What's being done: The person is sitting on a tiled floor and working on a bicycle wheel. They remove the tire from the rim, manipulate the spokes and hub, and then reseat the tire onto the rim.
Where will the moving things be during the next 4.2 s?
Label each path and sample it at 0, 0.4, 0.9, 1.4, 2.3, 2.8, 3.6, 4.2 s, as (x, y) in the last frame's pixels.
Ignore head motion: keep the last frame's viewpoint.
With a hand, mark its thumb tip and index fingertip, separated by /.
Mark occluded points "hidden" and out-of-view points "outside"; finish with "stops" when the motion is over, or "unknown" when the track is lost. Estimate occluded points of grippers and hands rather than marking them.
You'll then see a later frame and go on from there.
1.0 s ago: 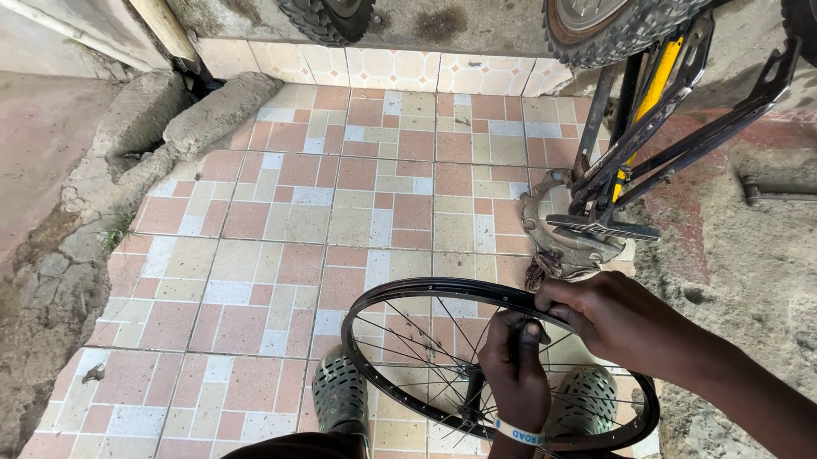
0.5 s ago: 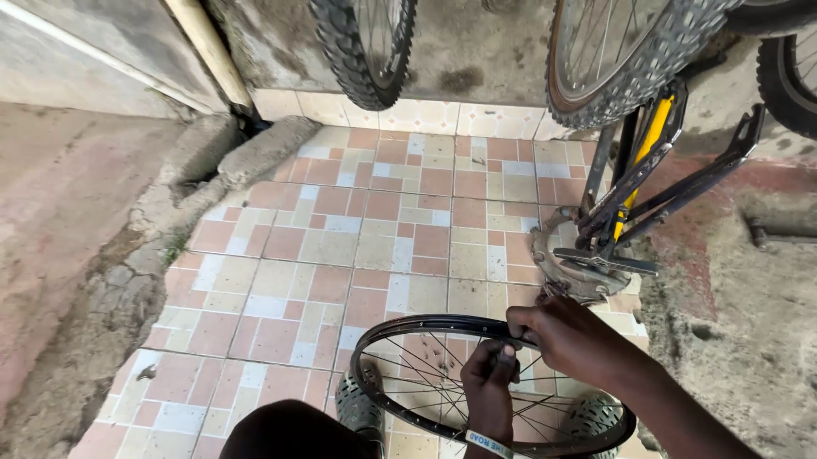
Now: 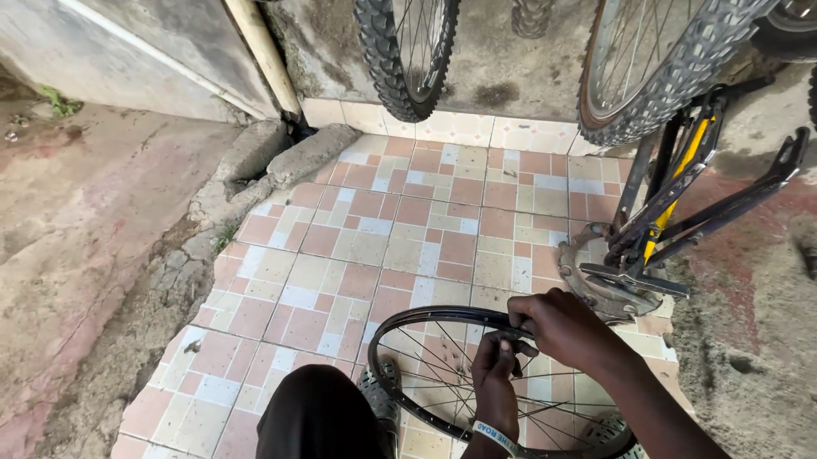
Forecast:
left hand: (508, 341)/(519, 340) (513, 342)/(516, 342) (508, 339)/(513, 337) (513, 341)/(519, 339) (509, 342)/(514, 342) (508, 339)/(509, 341) (519, 346)/(506, 348) (524, 342)/(510, 342)
right hand: (530, 325)/(524, 335) (537, 326)/(523, 333) (543, 326)/(526, 332) (544, 327)/(523, 333) (546, 330)/(520, 332) (538, 331)/(520, 337) (556, 334)/(521, 326) (561, 335)/(526, 333)

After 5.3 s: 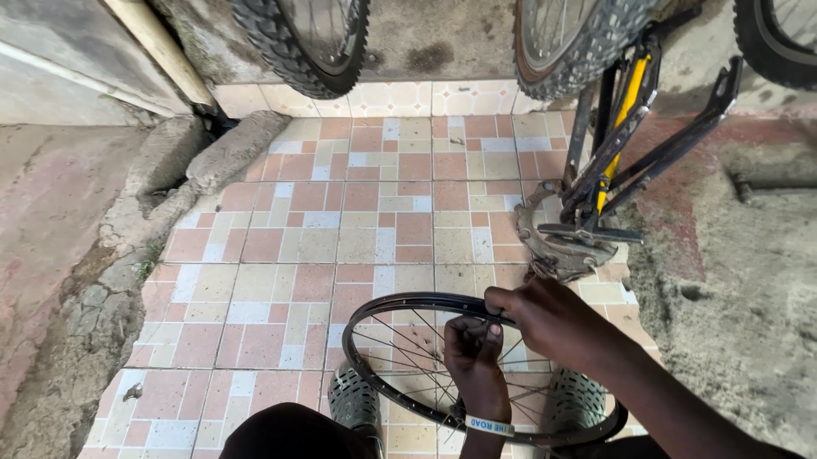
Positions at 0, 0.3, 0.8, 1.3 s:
left hand: (497, 326)/(482, 331) (502, 329)/(479, 324) (500, 323)/(495, 330) (507, 327)/(503, 322)

